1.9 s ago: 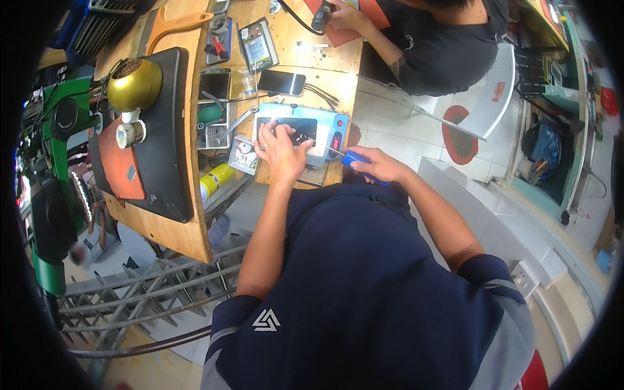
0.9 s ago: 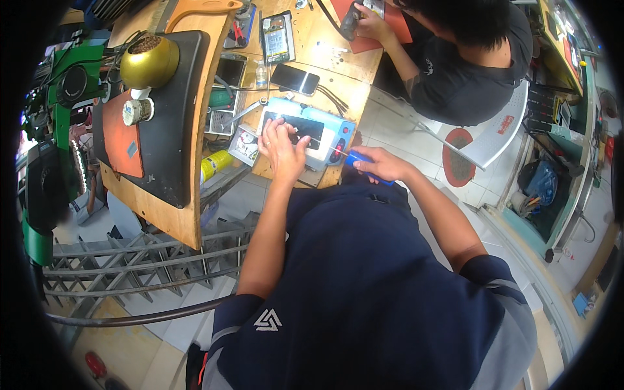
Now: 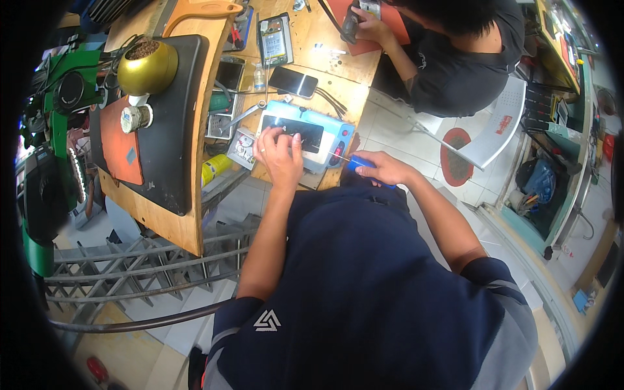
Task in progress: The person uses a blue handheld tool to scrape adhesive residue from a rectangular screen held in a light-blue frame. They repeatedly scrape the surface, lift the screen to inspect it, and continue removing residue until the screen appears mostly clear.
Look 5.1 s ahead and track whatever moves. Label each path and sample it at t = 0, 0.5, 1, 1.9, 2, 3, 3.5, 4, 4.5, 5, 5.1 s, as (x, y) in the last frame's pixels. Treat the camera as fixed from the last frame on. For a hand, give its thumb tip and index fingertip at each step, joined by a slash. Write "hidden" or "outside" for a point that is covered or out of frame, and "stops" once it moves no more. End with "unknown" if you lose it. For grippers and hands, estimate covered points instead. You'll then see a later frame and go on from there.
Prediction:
blue handheld glue remover tool: (368, 167) (374, 167) (373, 170) (374, 175) (375, 172) (338, 119) (344, 122) (342, 123) (341, 121) (348, 116) (347, 98)
left hand: (297, 137)/(290, 139) (319, 141)/(304, 130) (313, 144)/(303, 131) (317, 142)/(303, 135) (318, 141)/(303, 135) (310, 171)/(287, 149) (314, 181)/(294, 158) (301, 168)/(272, 153) (297, 171)/(268, 158) (277, 189)/(264, 180) (272, 199)/(267, 198)
right hand: (358, 169)/(350, 155) (363, 167)/(355, 156) (364, 171)/(357, 162) (366, 174)/(361, 161) (366, 172)/(362, 159) (326, 132)/(340, 105) (330, 133)/(348, 107) (329, 134)/(346, 111) (328, 134)/(346, 111) (338, 120)/(350, 103) (341, 100)/(350, 84)

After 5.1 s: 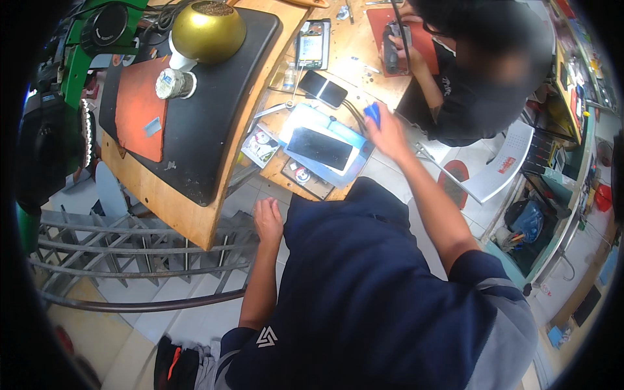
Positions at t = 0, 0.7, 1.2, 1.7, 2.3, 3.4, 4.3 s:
blue handheld glue remover tool: (373, 116) (365, 90) stops
left hand: (277, 201)/(272, 199) (179, 232)/(179, 224) (189, 217)/(187, 209) (200, 200)/(195, 194) (200, 194)/(195, 189) (185, 231)/(183, 226) (184, 240)/(184, 237)
right hand: (366, 117)/(376, 103) (321, 105)/(320, 104) (329, 96)/(330, 94) (316, 184)/(313, 175) (305, 171)/(304, 160) outside outside

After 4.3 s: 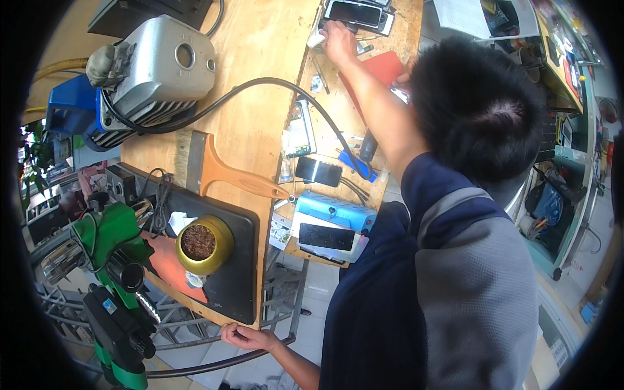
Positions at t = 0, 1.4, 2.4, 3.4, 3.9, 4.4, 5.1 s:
small white cleaning cloth: (316, 38) (331, 25) (344, 236) (331, 221) (348, 202) (362, 232) (357, 234)
left hand: (236, 329)/(235, 325) (238, 327)/(236, 324) (311, 262)/(307, 259) (312, 227)/(312, 225) (319, 235)/(303, 226) (313, 235)/(320, 212) (303, 236)/(304, 213)
right hand: (322, 30)/(325, 27) (322, 31)/(322, 25) (350, 234)/(346, 236) (339, 225)/(331, 225) (350, 204)/(347, 197) (366, 236)/(364, 229) (364, 238)/(357, 235)

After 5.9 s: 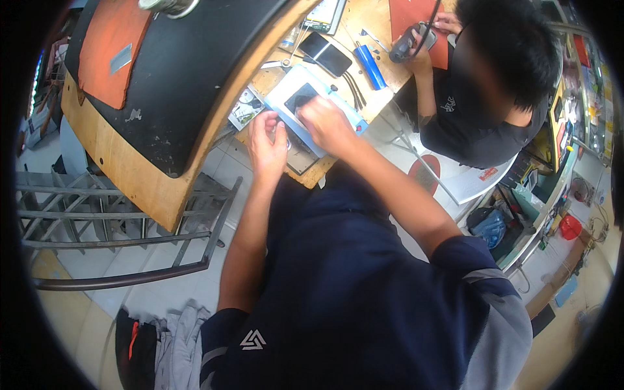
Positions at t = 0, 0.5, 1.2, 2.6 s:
small white cleaning cloth: (298, 111) (310, 121) (293, 108) (311, 121)
left hand: (280, 123)/(273, 113) (283, 115)/(288, 115) (282, 113)/(287, 116) (303, 140)/(303, 143)
right hand: (309, 124)/(306, 118) (309, 121)/(307, 117) (302, 106)/(302, 103) (321, 131)/(318, 127)

